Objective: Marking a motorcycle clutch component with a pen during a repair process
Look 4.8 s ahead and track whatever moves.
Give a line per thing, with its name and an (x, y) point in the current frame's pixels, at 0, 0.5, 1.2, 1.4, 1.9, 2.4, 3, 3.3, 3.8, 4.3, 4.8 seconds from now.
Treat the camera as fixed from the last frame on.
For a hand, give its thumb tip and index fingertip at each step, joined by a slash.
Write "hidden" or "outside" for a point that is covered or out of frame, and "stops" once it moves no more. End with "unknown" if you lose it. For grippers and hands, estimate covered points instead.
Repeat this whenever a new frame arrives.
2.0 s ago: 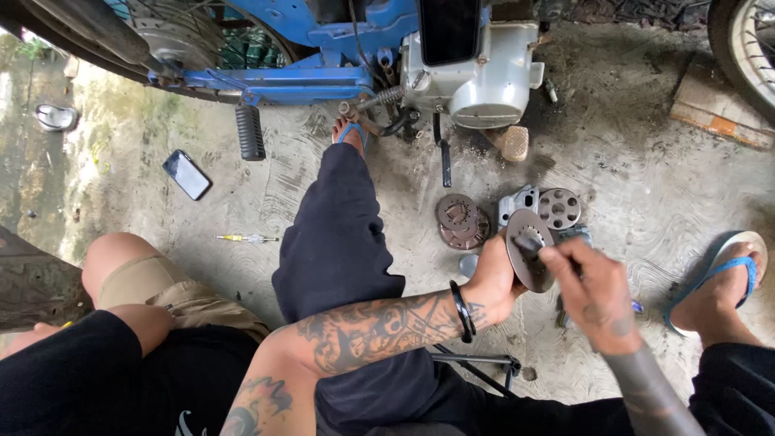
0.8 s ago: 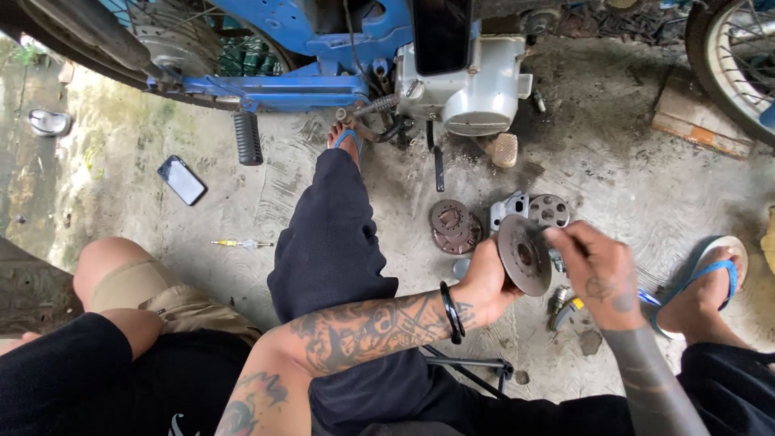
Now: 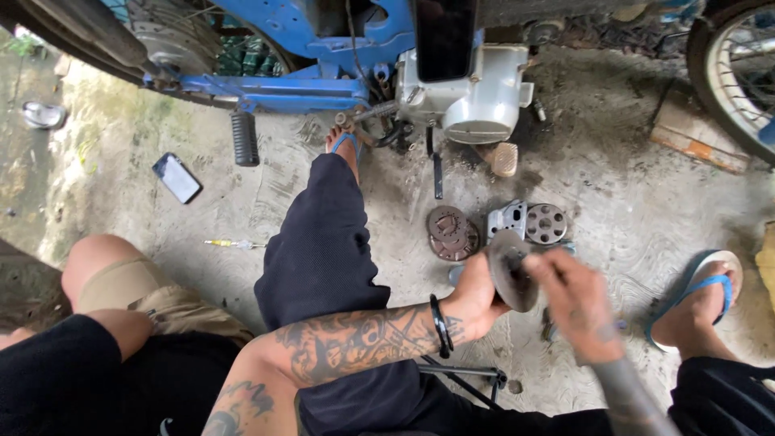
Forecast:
round metal clutch plate: (512, 270) (509, 270) (517, 277) (529, 289) (525, 276) (500, 231) (520, 253) (519, 249) (526, 258) (523, 250) (519, 250)
blue-handled toothbrush: (523, 259) (516, 259) (526, 257) (546, 239) (534, 260) (570, 264) (565, 241) (576, 228) (556, 238) (520, 260) (526, 255)
left hand: (501, 236)/(518, 241) (503, 235)/(519, 239) (504, 237)/(521, 242) (505, 247)/(521, 252) (518, 245)/(534, 252) (498, 224)/(515, 231) (504, 226)/(519, 231) (501, 225)/(519, 230) (510, 229)/(526, 236) (514, 226)/(528, 234) (504, 231)/(516, 238)
right hand: (532, 263)/(536, 286) (516, 273)/(522, 283) (526, 260)/(530, 277) (556, 249)/(553, 263) (539, 261)/(545, 264) (576, 259)/(572, 264) (574, 248)/(585, 250) (569, 237)/(578, 242) (567, 240)/(560, 256) (520, 266)/(526, 270) (535, 267)/(538, 266)

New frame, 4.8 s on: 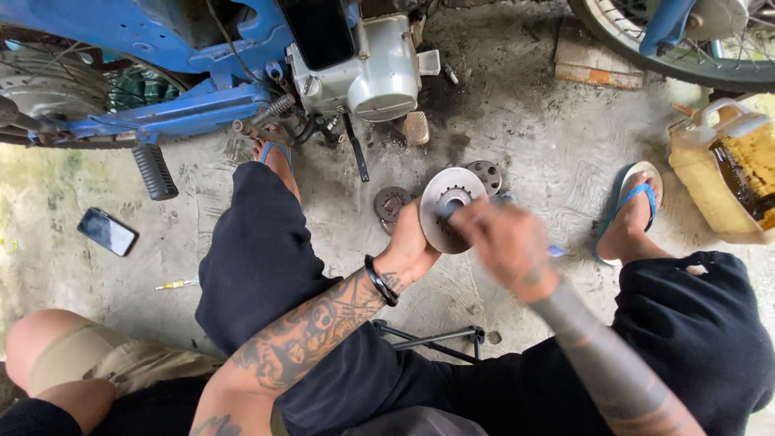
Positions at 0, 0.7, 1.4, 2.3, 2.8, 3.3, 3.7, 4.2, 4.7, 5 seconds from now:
round metal clutch plate: (453, 210) (455, 211) (451, 210) (452, 199) (463, 199) (456, 187) (458, 184) (470, 192) stops
blue-handled toothbrush: (451, 212) (464, 195) (450, 209) (487, 184) (528, 165) (531, 166) (534, 162) (530, 171) (513, 174) (510, 173)
left hand: (434, 196)/(447, 199) (436, 184)/(452, 190) (438, 187)/(452, 194) (433, 186)/(449, 184) (434, 187)/(448, 177) (426, 182)/(437, 167) (430, 179)/(445, 167) (445, 186)/(458, 176) (446, 180)/(461, 166) (445, 179)/(459, 167)
right hand: (461, 221)/(464, 219) (471, 205)/(479, 209) (459, 214)/(473, 220) (501, 189)/(507, 204) (544, 167)/(543, 192) (549, 164)/(547, 193) (550, 160)/(548, 188) (546, 170)/(545, 189) (528, 179)/(533, 194) (524, 178)/(530, 191)

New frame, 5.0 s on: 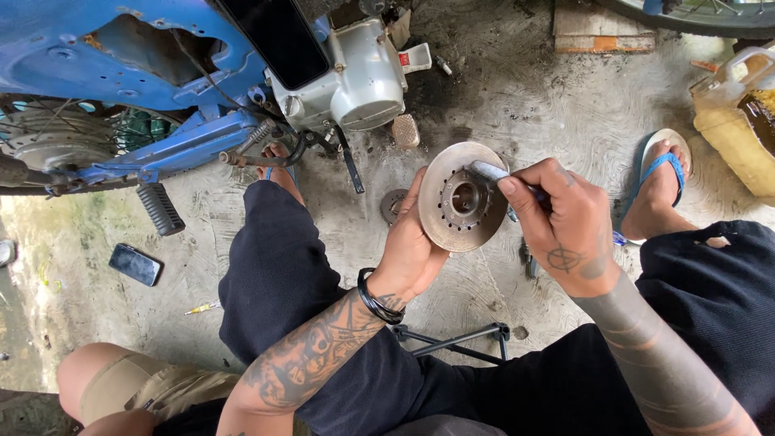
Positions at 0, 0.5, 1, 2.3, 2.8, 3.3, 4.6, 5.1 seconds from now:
left hand: (431, 186)/(444, 171) (436, 184)/(451, 178) (440, 185)/(451, 177) (439, 183)/(452, 177) (436, 183)/(448, 174) (441, 189)/(445, 172) stops

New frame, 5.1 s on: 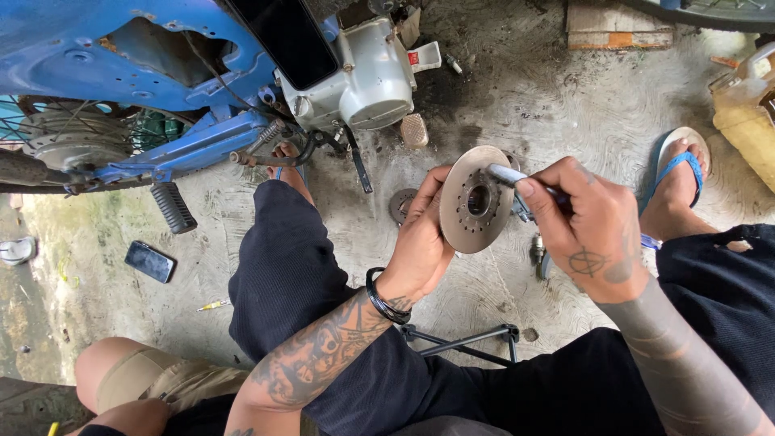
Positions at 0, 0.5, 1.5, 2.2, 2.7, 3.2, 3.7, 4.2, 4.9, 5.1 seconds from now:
blue-handled toothbrush: (510, 177) (507, 179) (505, 178) (505, 168) (473, 204) (501, 172) (496, 175) (475, 204) (473, 208) (510, 165)
right hand: (525, 185)/(540, 194) (521, 186)/(538, 193) (519, 186)/(534, 190) (512, 184)/(532, 188) (487, 209)/(497, 215) (515, 181)/(516, 194) (507, 190)/(513, 197) (494, 202)/(507, 212) (491, 210)/(504, 214) (511, 185)/(530, 189)

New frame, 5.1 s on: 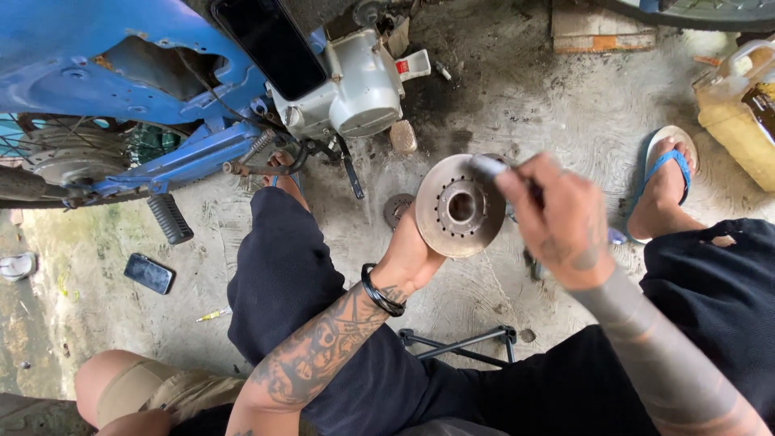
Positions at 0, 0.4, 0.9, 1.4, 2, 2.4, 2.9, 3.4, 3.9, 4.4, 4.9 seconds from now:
round metal clutch plate: (460, 206) (460, 210) (459, 217) (462, 226) (462, 228) (462, 222) (459, 222) (460, 213) (457, 216) stops
blue-handled toothbrush: (493, 168) (474, 198) (467, 213) (483, 198) (478, 199) (481, 192) (456, 221) (487, 183) (456, 213) (481, 182) (447, 230)
right hand: (494, 187)/(513, 191) (482, 206)/(498, 209) (482, 211)/(496, 210) (488, 207)/(502, 207) (485, 212)/(510, 212) (484, 207)/(511, 208) (473, 221)/(487, 226) (491, 198)/(510, 198) (472, 214)/(487, 219) (490, 197)/(508, 203) (463, 232)/(477, 233)

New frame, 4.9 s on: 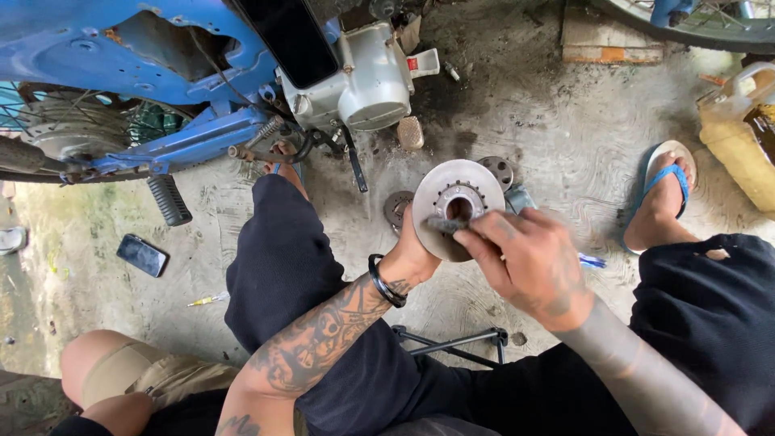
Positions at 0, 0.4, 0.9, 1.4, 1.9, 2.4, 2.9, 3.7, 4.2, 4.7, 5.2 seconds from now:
round metal clutch plate: (458, 210) (443, 200) (467, 204) (476, 182) (513, 172) (509, 174) (468, 201) (454, 207) (453, 200) (460, 200) (465, 208)
blue-handled toothbrush: (453, 226) (469, 228) (495, 183) (524, 180) (577, 171) (572, 171) (533, 175) (468, 180) (439, 217) (461, 199) (480, 191)
left hand: (445, 184)/(466, 179) (435, 184)/(455, 179) (442, 184)/(463, 178) (447, 169)/(471, 144) (347, 67)/(285, 29) (356, 68)/(286, 27) (437, 190)/(457, 175) (434, 193)/(452, 197) (433, 182)/(449, 185) (445, 183)/(457, 192) (447, 187)/(462, 195)
right hand: (469, 229)/(482, 230) (479, 228)/(489, 230) (507, 186)/(507, 183) (505, 180)/(505, 190) (550, 164)/(571, 184) (544, 166)/(562, 184) (511, 182)/(513, 186) (471, 194)/(477, 188) (452, 218)/(457, 224) (468, 205)/(474, 206) (485, 198)/(485, 198)

